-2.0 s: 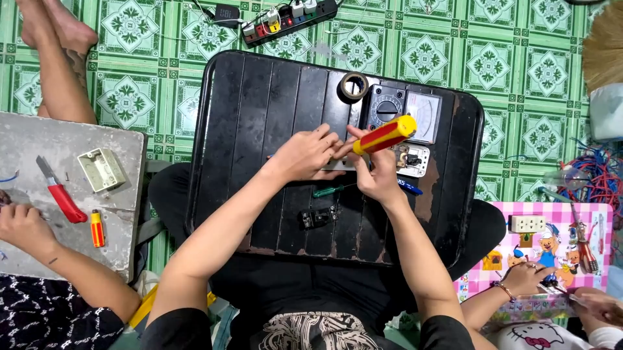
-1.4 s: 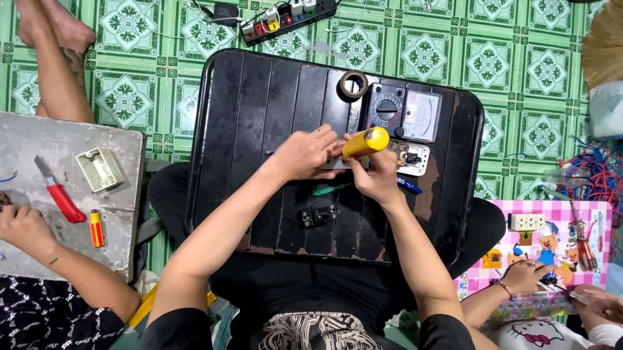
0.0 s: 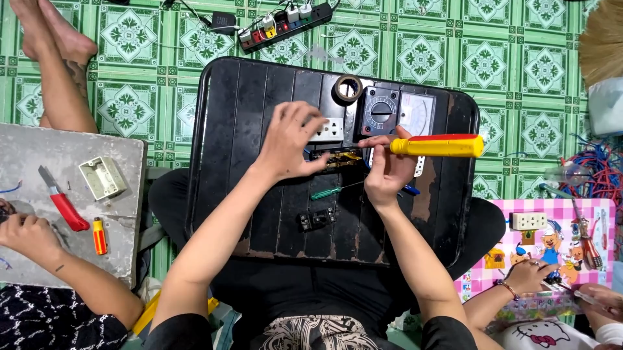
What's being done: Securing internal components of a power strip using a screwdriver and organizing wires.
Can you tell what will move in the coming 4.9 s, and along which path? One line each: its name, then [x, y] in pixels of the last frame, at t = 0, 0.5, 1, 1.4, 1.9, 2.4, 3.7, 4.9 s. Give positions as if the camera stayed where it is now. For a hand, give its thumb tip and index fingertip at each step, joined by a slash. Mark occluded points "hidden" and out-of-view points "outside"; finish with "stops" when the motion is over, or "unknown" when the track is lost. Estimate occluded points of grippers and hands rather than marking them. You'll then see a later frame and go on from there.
large yellow and red screwdriver: [426, 146] [408, 137] [396, 131] [407, 126] [407, 122] [406, 118] [407, 122] [384, 107]
black socket base with brass contacts and blue wires: [333, 158] [336, 161] [329, 159] [337, 158] [337, 158] [337, 158] [337, 158] [339, 143]
left hand: [330, 153]/[326, 122] [340, 168]/[332, 147] [334, 162]/[323, 145] [190, 187]/[187, 190] [182, 254]/[182, 253] [172, 281]/[158, 284] [173, 251]/[174, 243] [350, 149]/[349, 133]
right hand: [378, 146]/[396, 129] [367, 147]/[378, 130] [360, 140]/[368, 127] [372, 136]/[375, 122] [381, 125]/[385, 112] [381, 121]/[385, 107] [376, 122]/[380, 112] [360, 122]/[372, 109]

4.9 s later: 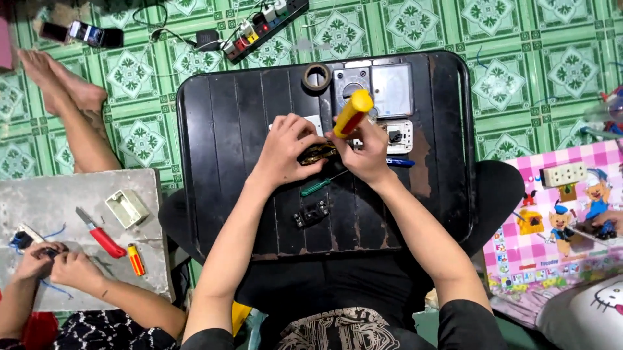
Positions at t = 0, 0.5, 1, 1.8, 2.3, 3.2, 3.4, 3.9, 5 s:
large yellow and red screwdriver: [351, 116] [348, 133] [340, 144] [334, 144] [338, 145] [338, 139] [330, 131] [333, 131] [339, 143]
black socket base with brass contacts and blue wires: [316, 153] [310, 156] [305, 160] [302, 159] stops
left hand: [326, 158]/[323, 142] [322, 161]/[318, 146] [315, 164]/[309, 151] [316, 164]/[317, 151] [315, 165]/[313, 152] stops
right hand: [331, 131]/[340, 118] [327, 141]/[339, 130] [321, 148]/[323, 133] [320, 151]/[334, 129] [318, 151]/[328, 131] [314, 148]/[325, 127] [316, 148]/[319, 132] [312, 151]/[316, 138] [322, 154]/[327, 153]

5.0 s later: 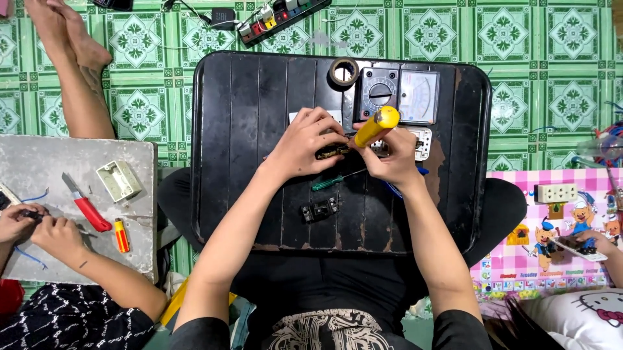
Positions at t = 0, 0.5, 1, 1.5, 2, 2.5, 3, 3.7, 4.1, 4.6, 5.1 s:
large yellow and red screwdriver: [374, 128] [361, 148] [375, 139] [370, 140] [375, 131] [392, 131] [368, 130] [369, 132] [376, 139] [379, 129] [419, 107]
right hand: [355, 141]/[361, 140] [353, 150]/[354, 145] [355, 147]/[362, 138] [353, 151]/[361, 135] [364, 149]/[364, 119] [355, 146]/[359, 113] [352, 150]/[350, 129] [358, 146]/[361, 134] [353, 149]/[358, 125] [357, 144]/[361, 129] [385, 127]/[386, 114]

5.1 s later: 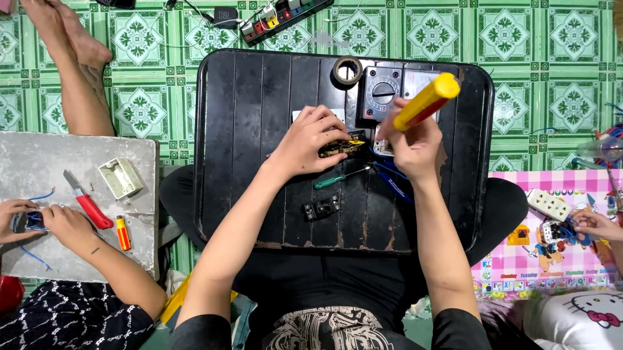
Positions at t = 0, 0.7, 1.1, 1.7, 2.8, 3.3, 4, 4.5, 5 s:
large yellow and red screwdriver: [422, 106] [355, 136] [356, 138] [393, 130] [420, 122] [389, 125] [422, 113] [453, 105] [448, 99]
roll of black electrical tape: [347, 72] [347, 72] [347, 72] [347, 72] [347, 72] [347, 72] [347, 72] [347, 72] [342, 99]
left hand: [346, 153]/[345, 140] [344, 156]/[340, 136] [343, 158]/[343, 131] [349, 154]/[345, 142] [348, 151]/[344, 139] [347, 151]/[344, 139] [353, 143]/[347, 142] [338, 124]/[340, 126] [340, 88]/[346, 88]
right hand: [387, 126]/[389, 113] [367, 149]/[370, 139] [368, 150]/[370, 139] [408, 147]/[407, 135] [387, 137]/[384, 122] [359, 138]/[359, 127] [387, 129]/[383, 119] [423, 110]/[416, 106] [417, 107]/[412, 102]

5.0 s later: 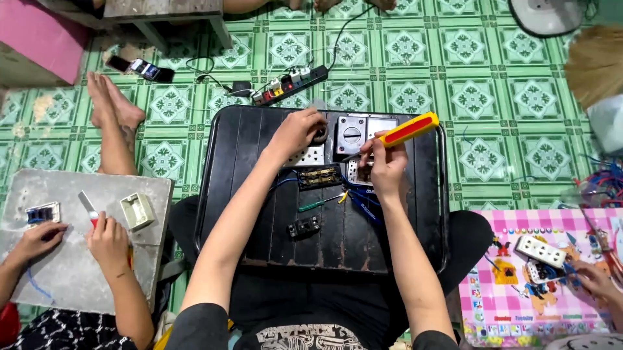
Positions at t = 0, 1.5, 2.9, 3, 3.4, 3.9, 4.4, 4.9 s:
large yellow and red screwdriver: [403, 132] [365, 134] [386, 135] [401, 137] [399, 139] [353, 157] [346, 163] [327, 167]
left hand: [319, 124]/[323, 125] [331, 175]/[327, 166] [331, 168]/[329, 168] [329, 163]/[326, 162] [308, 128]/[310, 125] [318, 186]/[309, 163] [315, 184]/[309, 169] [318, 187]/[311, 170]
right hand: [378, 138]/[375, 135] [342, 150]/[342, 145] [359, 147]/[357, 143] [372, 144]/[370, 140] [372, 143]/[371, 138] [325, 164]/[327, 155] [321, 168]/[323, 159] [308, 173]/[314, 153]

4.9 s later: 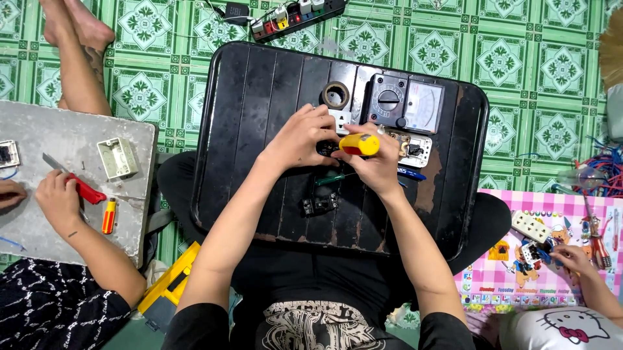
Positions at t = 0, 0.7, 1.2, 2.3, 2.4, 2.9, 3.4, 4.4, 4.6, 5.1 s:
large yellow and red screwdriver: [357, 144] [362, 127] [331, 147] [370, 113] [375, 122] [374, 124] [401, 118] [383, 121] [369, 132] [362, 141]
left hand: [338, 163]/[333, 144] [338, 165]/[332, 144] [337, 161]/[328, 144] [338, 165]/[330, 142] [340, 164]/[330, 142] [339, 165]/[328, 142] [339, 145]/[336, 142] [339, 157]/[331, 137] [336, 165]/[329, 142] [333, 163]/[334, 143]
right hand: [334, 148]/[345, 127] [342, 144]/[345, 125] [336, 147]/[339, 130] [347, 135]/[348, 112] [339, 139]/[348, 118] [347, 136]/[350, 118] [362, 131]/[370, 112] [352, 139]/[356, 124] [345, 143]/[344, 132] [344, 147]/[343, 142]

